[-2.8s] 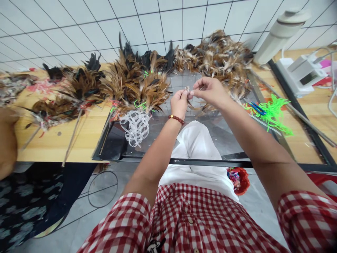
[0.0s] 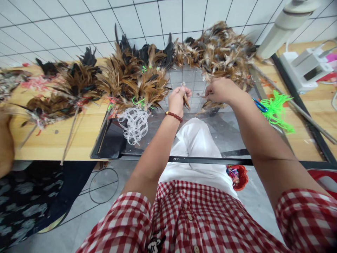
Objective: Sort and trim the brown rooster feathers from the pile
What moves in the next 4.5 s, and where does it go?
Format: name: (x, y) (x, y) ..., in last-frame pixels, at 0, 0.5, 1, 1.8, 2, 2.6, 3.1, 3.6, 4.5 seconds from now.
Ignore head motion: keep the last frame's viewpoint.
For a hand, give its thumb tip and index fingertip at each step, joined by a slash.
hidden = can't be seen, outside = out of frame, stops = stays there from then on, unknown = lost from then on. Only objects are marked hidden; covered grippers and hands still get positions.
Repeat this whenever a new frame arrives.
small bunch of brown feathers: (185, 97) (189, 98) (188, 97) (192, 96) (193, 98) (193, 99) (189, 99) (194, 98) (193, 100)
single brown feather: (202, 96) (190, 82) hidden hidden hidden hidden hidden hidden hidden
single brown feather: hidden hidden hidden hidden hidden hidden (215, 88) (206, 94) hidden
left hand: (187, 83)/(187, 91) (190, 83)/(191, 89) (188, 84)/(189, 89) (194, 83)/(194, 88) (199, 83)/(199, 91) (199, 84)/(197, 93) (191, 82)/(192, 90) (198, 86)/(196, 93) (200, 84)/(198, 93)
right hand: (202, 96)/(206, 95) (190, 86)/(193, 87) (191, 100)/(188, 101) (190, 84)/(195, 85) (192, 86)/(194, 84) (194, 81)/(200, 84) (214, 88)/(218, 87) (202, 85)/(201, 86) (194, 85)/(197, 86)

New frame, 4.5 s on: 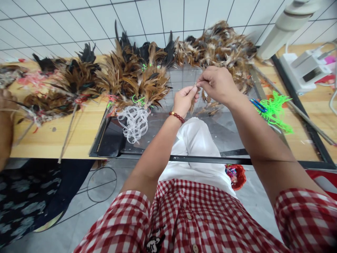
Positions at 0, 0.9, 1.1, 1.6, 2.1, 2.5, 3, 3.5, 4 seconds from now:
single brown feather: hidden hidden hidden hidden (209, 96) (204, 87) (196, 91) hidden hidden
left hand: (200, 83)/(199, 91) (187, 78)/(189, 83) (192, 79)/(193, 85) (199, 85)/(198, 91) (193, 85)/(193, 88) (190, 82)/(190, 87) (192, 80)/(192, 85) (194, 79)/(194, 86) (196, 82)/(196, 89)
right hand: (194, 83)/(197, 85) (188, 82)/(195, 86) (194, 74)/(201, 79) (191, 85)/(195, 85) (208, 95)/(208, 93) (199, 88)/(204, 86) (187, 86)/(197, 81) (189, 86)/(194, 82) unknown

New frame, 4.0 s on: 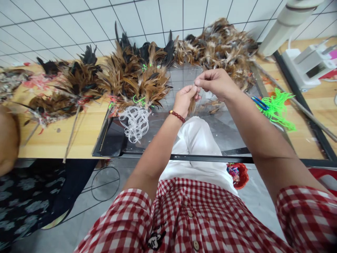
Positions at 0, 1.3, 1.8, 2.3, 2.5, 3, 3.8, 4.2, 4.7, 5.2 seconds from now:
single brown feather: hidden hidden hidden (213, 100) (210, 96) (194, 93) hidden hidden hidden hidden
single brown feather: hidden hidden hidden hidden hidden hidden hidden (215, 109) (212, 109) (205, 92)
left hand: (196, 80)/(196, 88) (185, 80)/(190, 81) (195, 82)/(196, 86) (192, 84)/(193, 86) (192, 83)/(193, 86) (186, 83)/(190, 84) (196, 85)/(197, 88) (194, 83)/(194, 88) (196, 82)/(196, 88) unknown

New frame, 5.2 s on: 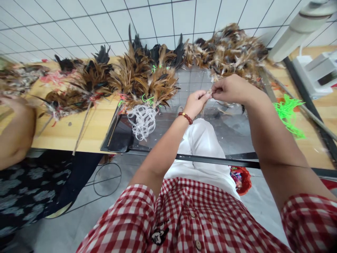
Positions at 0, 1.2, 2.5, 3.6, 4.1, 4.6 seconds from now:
single brown feather: (212, 94) (206, 90) hidden hidden hidden hidden
right hand: (216, 95)/(212, 96) (207, 86)/(209, 87) (204, 86)/(208, 89) (201, 92)/(206, 86) (203, 89)/(207, 90) (220, 105)/(221, 103)

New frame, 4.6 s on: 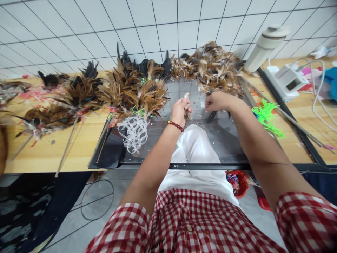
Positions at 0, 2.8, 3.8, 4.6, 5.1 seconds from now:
small bunch of brown feathers: (186, 108) (168, 95) (163, 95) (183, 102) (181, 101)
left hand: (188, 94)/(188, 102) (165, 85)/(173, 91) (163, 95)/(167, 96) (181, 92)/(183, 94) (180, 94)/(182, 97)
right hand: (209, 111)/(210, 110) (191, 93)/(188, 95) (176, 93)/(177, 94) (178, 96)/(184, 101) (179, 98)/(186, 101)

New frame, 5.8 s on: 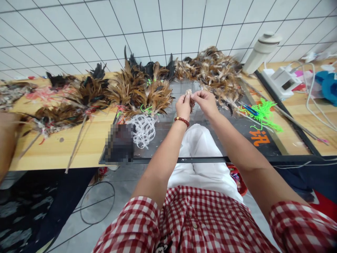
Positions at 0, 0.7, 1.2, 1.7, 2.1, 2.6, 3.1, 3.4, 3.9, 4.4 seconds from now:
small bunch of brown feathers: (191, 100) (195, 99) (196, 107) (194, 104) (194, 102) (196, 108) (194, 106) (192, 104) (191, 105) (196, 108)
left hand: (190, 91)/(191, 97) (194, 95)/(196, 97) (204, 97)/(202, 103) (195, 94)/(195, 101) (195, 93)/(196, 99) (202, 97)/(201, 103) (199, 95)/(197, 100) (193, 90)/(194, 94) (191, 89)/(193, 93) (204, 95)/(200, 101)
right hand: (189, 95)/(193, 99) (193, 95)/(195, 95) (200, 97)/(198, 98) (197, 95)/(189, 94) (196, 99)/(195, 88) (199, 95)/(199, 98) (198, 94)/(196, 92) (193, 97)/(196, 90) (201, 88)/(201, 93) (194, 92)/(196, 98)

